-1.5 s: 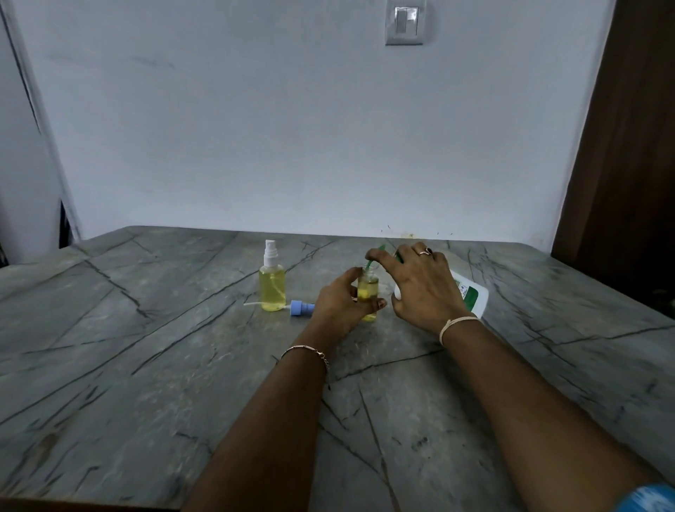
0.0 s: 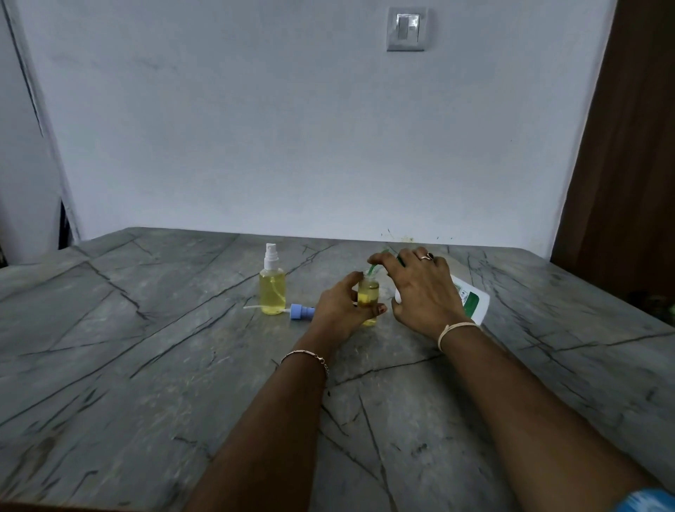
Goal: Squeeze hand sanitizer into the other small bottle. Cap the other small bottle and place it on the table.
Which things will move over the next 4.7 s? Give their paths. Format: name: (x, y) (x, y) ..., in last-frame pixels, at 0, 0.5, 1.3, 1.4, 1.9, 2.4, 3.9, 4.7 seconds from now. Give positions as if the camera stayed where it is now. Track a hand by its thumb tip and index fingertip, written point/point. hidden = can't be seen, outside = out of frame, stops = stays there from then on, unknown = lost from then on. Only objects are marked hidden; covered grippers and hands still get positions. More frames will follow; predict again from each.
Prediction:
white sanitizer bottle with green pump: (440, 290) (440, 291) (442, 292) (442, 292) (444, 291) (434, 284) (433, 283) (432, 277)
small clear open-necked bottle: (368, 301) (368, 301) (369, 302) (368, 301) (369, 300) (369, 299) (367, 299) (281, 309)
left hand: (387, 305)/(361, 271) (387, 304)/(362, 272) (387, 305)/(364, 272) (388, 305)/(364, 272) (389, 304)/(365, 271) (387, 303)/(366, 272) (385, 309)/(366, 292) (296, 324)/(287, 302)
right hand: (392, 296)/(375, 254) (393, 297)/(376, 254) (392, 296)/(375, 250) (393, 296)/(375, 252) (393, 295)/(376, 246) (400, 273)/(416, 212) (390, 256)/(407, 214) (304, 313)/(301, 290)

